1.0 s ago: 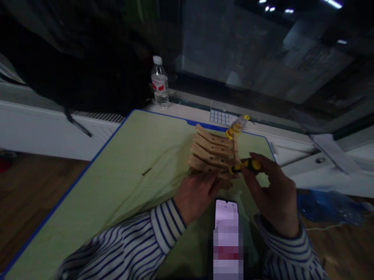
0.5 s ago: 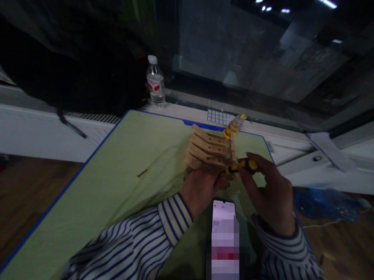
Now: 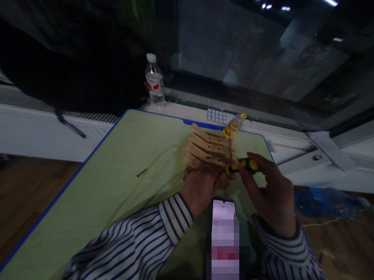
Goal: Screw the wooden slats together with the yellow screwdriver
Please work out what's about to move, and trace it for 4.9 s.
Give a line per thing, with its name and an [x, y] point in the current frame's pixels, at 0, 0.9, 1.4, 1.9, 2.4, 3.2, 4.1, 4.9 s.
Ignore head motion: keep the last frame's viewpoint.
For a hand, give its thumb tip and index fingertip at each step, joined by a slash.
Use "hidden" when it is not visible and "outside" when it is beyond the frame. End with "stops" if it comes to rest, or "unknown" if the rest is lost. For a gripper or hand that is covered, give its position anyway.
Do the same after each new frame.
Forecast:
left hand: [221, 175]/[224, 172] [221, 177]/[223, 173] [201, 166]/[196, 162] [191, 158]/[182, 156] [189, 162]/[182, 160] [199, 166]/[197, 162] [229, 172]/[231, 169] [232, 170]/[237, 169]
right hand: [242, 172]/[248, 156] [240, 174]/[243, 152] [239, 174]/[243, 151] [240, 174]/[243, 152] [240, 173]/[243, 153] [239, 172]/[238, 153] [237, 166]/[229, 152] [239, 164]/[230, 150]

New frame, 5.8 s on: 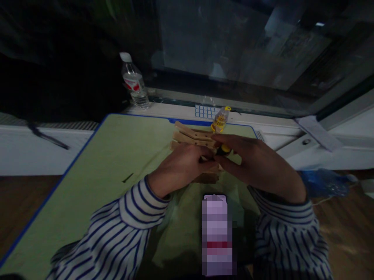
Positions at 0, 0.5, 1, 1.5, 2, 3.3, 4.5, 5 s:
right hand: [218, 157]/[209, 139] [221, 157]/[209, 143] [216, 157]/[211, 149] [220, 160]/[210, 144] [218, 158]/[214, 149] [218, 159]/[212, 151] stops

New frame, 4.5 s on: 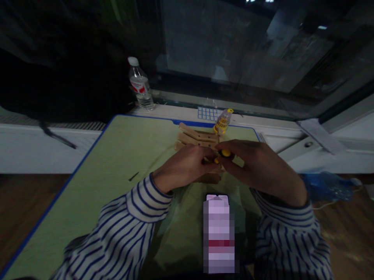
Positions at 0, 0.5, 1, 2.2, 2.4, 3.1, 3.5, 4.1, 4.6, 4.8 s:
right hand: [222, 160]/[216, 153] [222, 161]/[215, 153] [222, 161]/[214, 149] [223, 161]/[214, 153] [221, 160]/[214, 153] [222, 162]/[211, 147] [221, 159]/[214, 152] [221, 162]/[211, 153] [220, 160]/[215, 152] [220, 161]/[212, 147]

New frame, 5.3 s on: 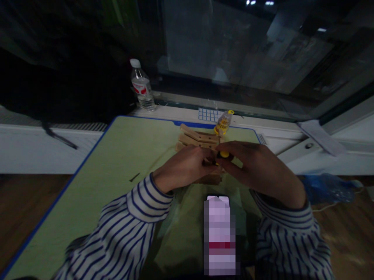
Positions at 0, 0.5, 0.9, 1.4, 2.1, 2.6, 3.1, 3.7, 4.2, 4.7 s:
left hand: [220, 167]/[220, 163] [216, 167]/[215, 169] [221, 168]/[221, 164] [217, 167]/[217, 168] [218, 168]/[218, 167] [220, 168]/[221, 167] [219, 167]/[218, 165] [217, 168]/[215, 170] [218, 167]/[218, 167] [218, 168]/[217, 168]

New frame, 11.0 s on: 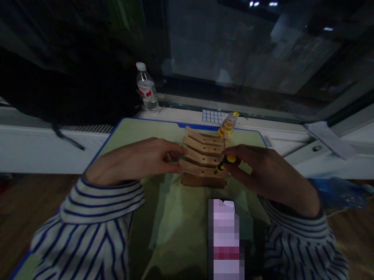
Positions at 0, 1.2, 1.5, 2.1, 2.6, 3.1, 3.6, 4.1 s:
left hand: [181, 167]/[187, 160] [182, 167]/[182, 168] [179, 169]/[180, 170] [179, 173]/[178, 174] [179, 168]/[178, 171] [179, 166]/[181, 169] [180, 166]/[183, 169] [184, 160]/[183, 153]

